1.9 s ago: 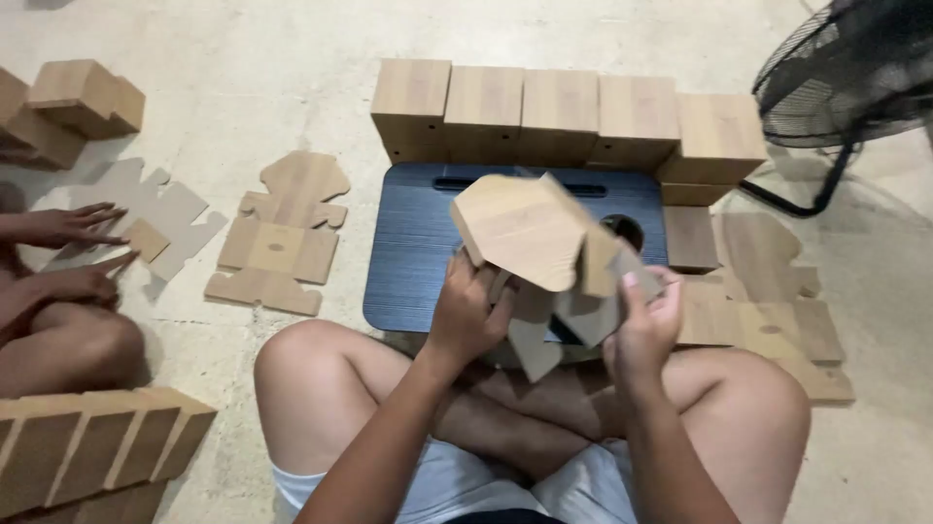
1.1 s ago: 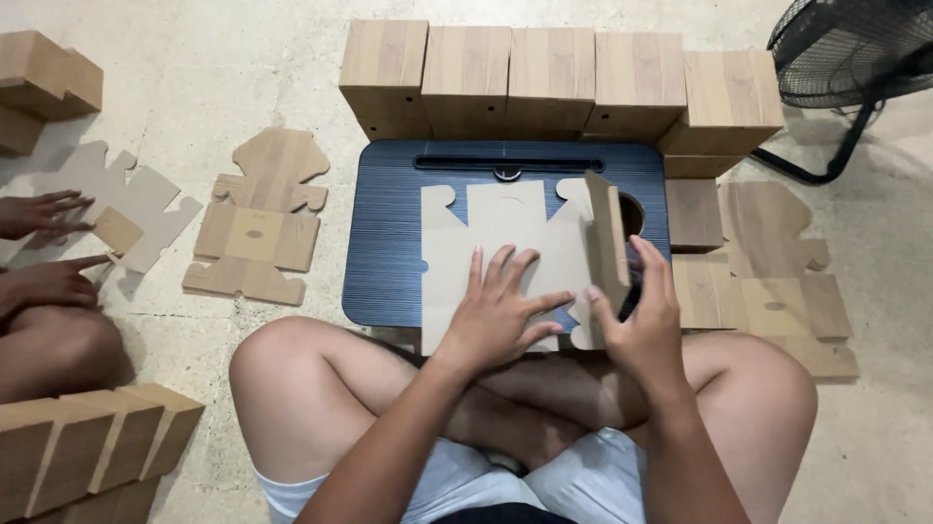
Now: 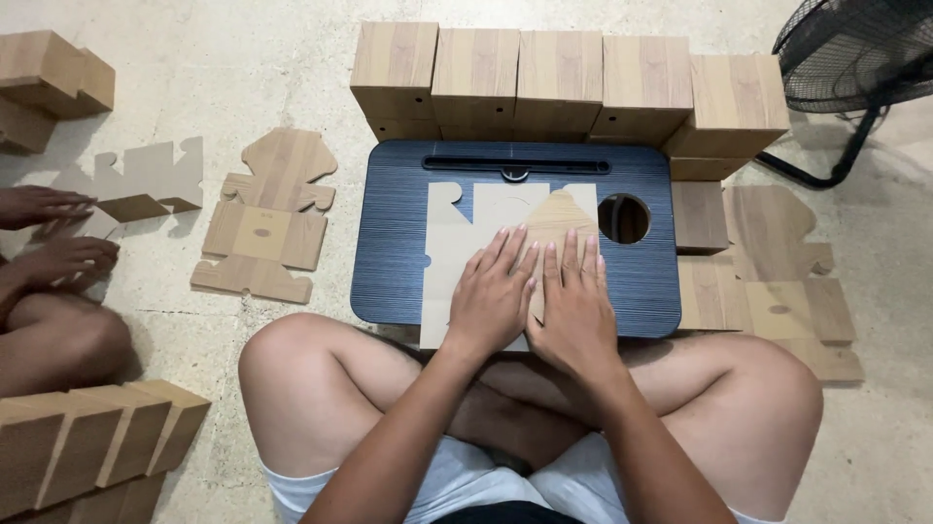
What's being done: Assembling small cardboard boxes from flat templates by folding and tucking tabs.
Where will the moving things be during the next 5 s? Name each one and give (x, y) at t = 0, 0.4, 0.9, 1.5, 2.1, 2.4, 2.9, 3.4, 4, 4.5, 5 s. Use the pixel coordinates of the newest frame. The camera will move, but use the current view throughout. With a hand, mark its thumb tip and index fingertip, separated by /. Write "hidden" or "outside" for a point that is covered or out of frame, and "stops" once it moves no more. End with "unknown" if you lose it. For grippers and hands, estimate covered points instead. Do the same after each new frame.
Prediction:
flat wood-print cardboard box template: (518, 262) (517, 265) (519, 266) (518, 265) (520, 269) (524, 267) (555, 268) (540, 268) stops
left hand: (533, 280)/(537, 248) (545, 289)/(534, 247) (539, 289)/(534, 247) (542, 293)/(536, 248) (540, 293)/(534, 249) (518, 272)/(518, 234) (502, 300)/(490, 253) (439, 226)/(465, 207) (540, 291)/(534, 251) stops
right hand: (530, 307)/(548, 247) (540, 330)/(576, 275) (538, 274)/(570, 232) (539, 296)/(573, 250) (540, 328)/(578, 260) (530, 328)/(570, 255) (678, 287)/(651, 267) (507, 327)/(527, 277) (544, 323)/(554, 282) (545, 268)/(576, 228) (548, 321)/(575, 281)

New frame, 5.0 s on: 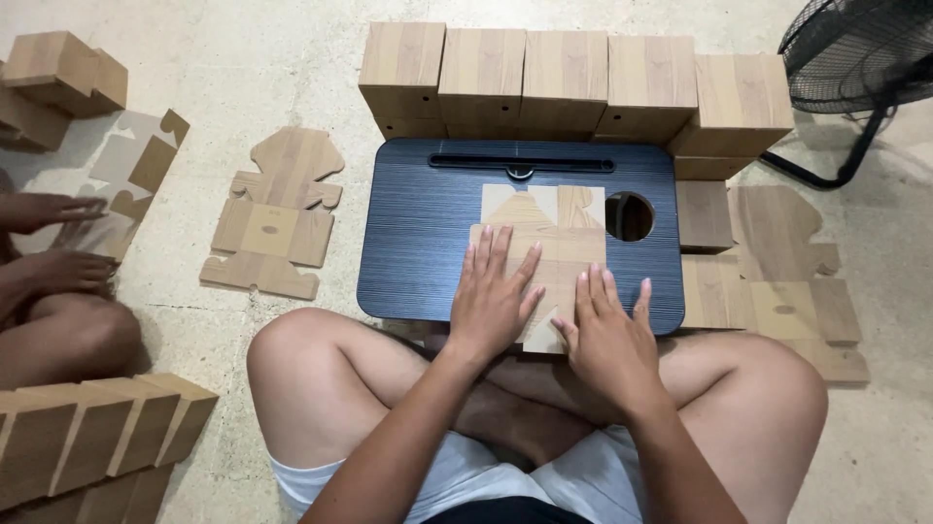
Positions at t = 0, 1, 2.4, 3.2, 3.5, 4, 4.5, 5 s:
flat wood-print cardboard box template: (545, 265) (548, 267) (541, 270) (566, 262) stops
left hand: (545, 289)/(539, 248) (542, 294)/(507, 242) (486, 265)/(463, 236) (560, 333)/(541, 283) (573, 347)/(538, 284) (562, 308)/(515, 248) (574, 359)/(513, 288) (564, 308)/(517, 254)
right hand: (552, 318)/(580, 279) (576, 281)/(612, 249) (554, 298)/(556, 272) (560, 298)/(550, 254) (541, 298)/(539, 265) stops

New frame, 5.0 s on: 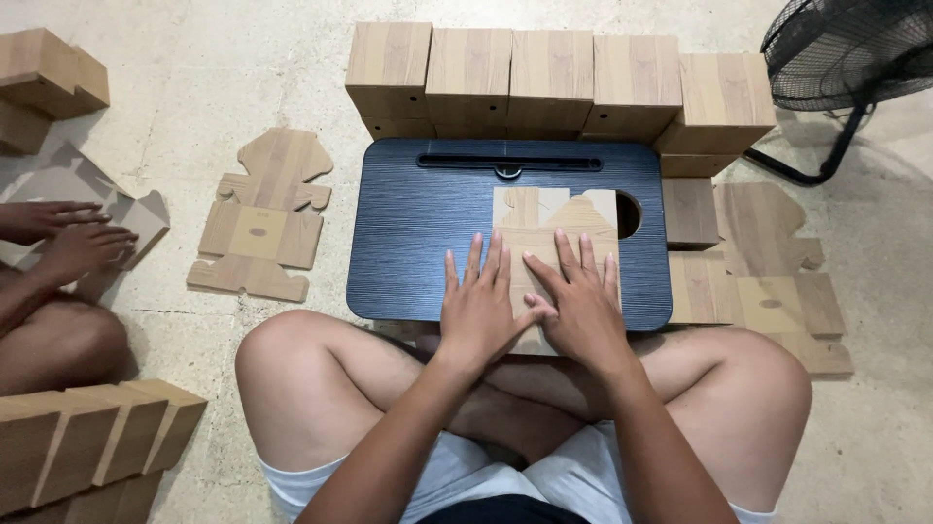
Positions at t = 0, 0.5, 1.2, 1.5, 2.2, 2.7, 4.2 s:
flat wood-print cardboard box template: (555, 262) (554, 263) (553, 264) (554, 264) (554, 265) (550, 264) (532, 270)
left hand: (553, 305)/(506, 252) (556, 350)/(501, 288) (556, 355)/(498, 293) (549, 301)/(501, 251) (562, 369)/(498, 301) (548, 310)/(497, 250) (479, 299)/(469, 259)
right hand: (525, 298)/(525, 259) (526, 298)/(523, 260) (528, 297)/(523, 259) (528, 299)/(525, 261) (528, 298)/(523, 259) (547, 305)/(564, 239) (621, 287)/(662, 244)

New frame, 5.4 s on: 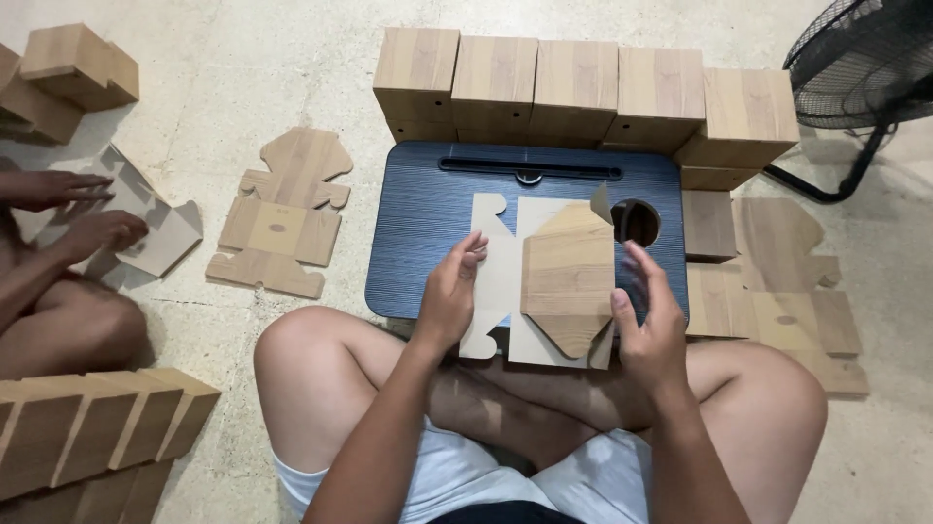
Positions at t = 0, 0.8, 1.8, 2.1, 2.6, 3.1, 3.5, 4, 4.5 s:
flat wood-print cardboard box template: (542, 279) (527, 277) (541, 287) (529, 292) (522, 280) (521, 282) (521, 281) (520, 278) (532, 279)
left hand: (469, 248)/(479, 233) (510, 277)/(487, 249) (529, 291)/(528, 254) (547, 319)/(539, 272) (543, 296)/(530, 254) (542, 300)/(530, 256) (541, 299)/(528, 254) (526, 276)/(508, 241) (504, 272)/(488, 246)
right hand: (619, 292)/(632, 243) (522, 324)/(547, 273) (587, 290)/(610, 241) (596, 296)/(607, 265) (559, 302)/(568, 260) (549, 306)/(575, 262) (547, 329)/(574, 278) (534, 333)/(555, 263) (632, 293)/(645, 261)

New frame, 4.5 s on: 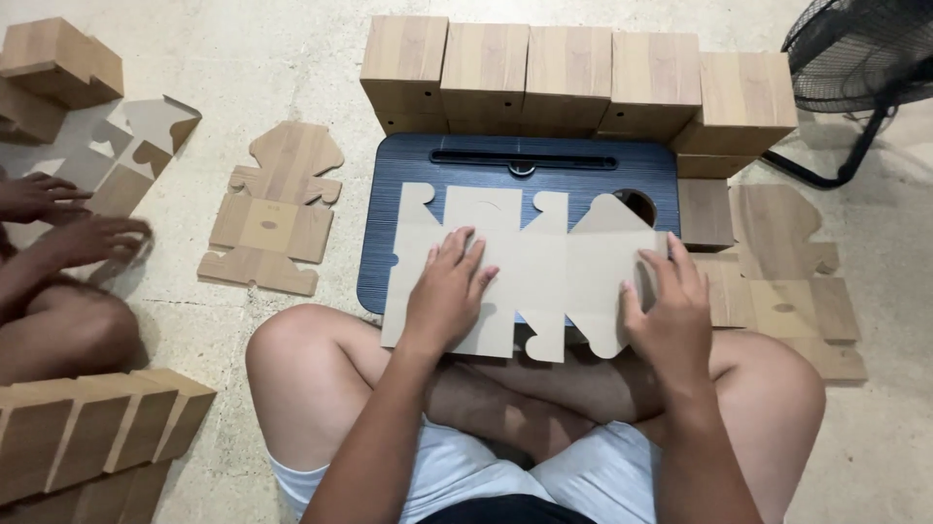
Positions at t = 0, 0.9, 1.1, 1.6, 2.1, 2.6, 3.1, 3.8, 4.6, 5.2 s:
flat wood-print cardboard box template: (528, 272) (502, 265) stops
left hand: (499, 266)/(482, 240) (564, 308)/(555, 257) (569, 327)/(553, 258) (570, 342)/(554, 257) (559, 312)/(555, 259) (562, 299)/(553, 259) (558, 298)/(551, 258) stops
right hand: (629, 285)/(642, 252) (590, 289)/(594, 255) (611, 294)/(619, 262) (604, 355)/(587, 280) (607, 321)/(596, 273) (577, 303)/(591, 258) (605, 306)/(635, 244) (608, 311)/(652, 231) (618, 309)/(671, 225) (615, 308)/(673, 228)

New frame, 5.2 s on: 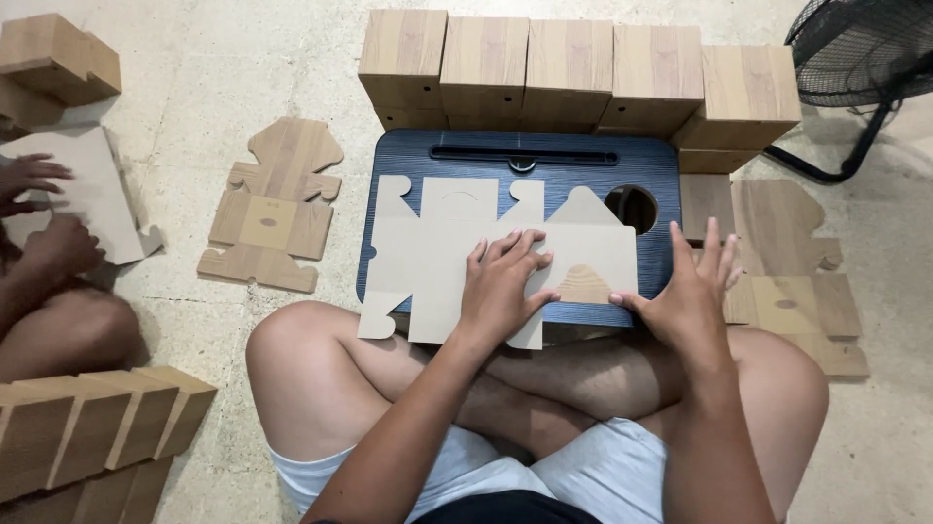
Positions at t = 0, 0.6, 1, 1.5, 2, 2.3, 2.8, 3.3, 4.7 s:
flat wood-print cardboard box template: (500, 262) (500, 262) (500, 261) (500, 261) (517, 262) (542, 262) (550, 260) stops
left hand: (555, 295)/(550, 255) (554, 296)/(549, 255) (555, 295)/(550, 255) (553, 296)/(550, 255) (515, 271)/(522, 240) (538, 316)/(539, 271) (547, 315)/(548, 272) (557, 293)/(548, 270) (558, 292)/(549, 270)
right hand: (616, 305)/(674, 224) (611, 308)/(665, 227) (565, 303)/(616, 221) (617, 309)/(661, 234) (591, 313)/(585, 296) (609, 334)/(602, 296) (607, 333)/(593, 284) (577, 299)/(607, 246) (566, 301)/(605, 234)

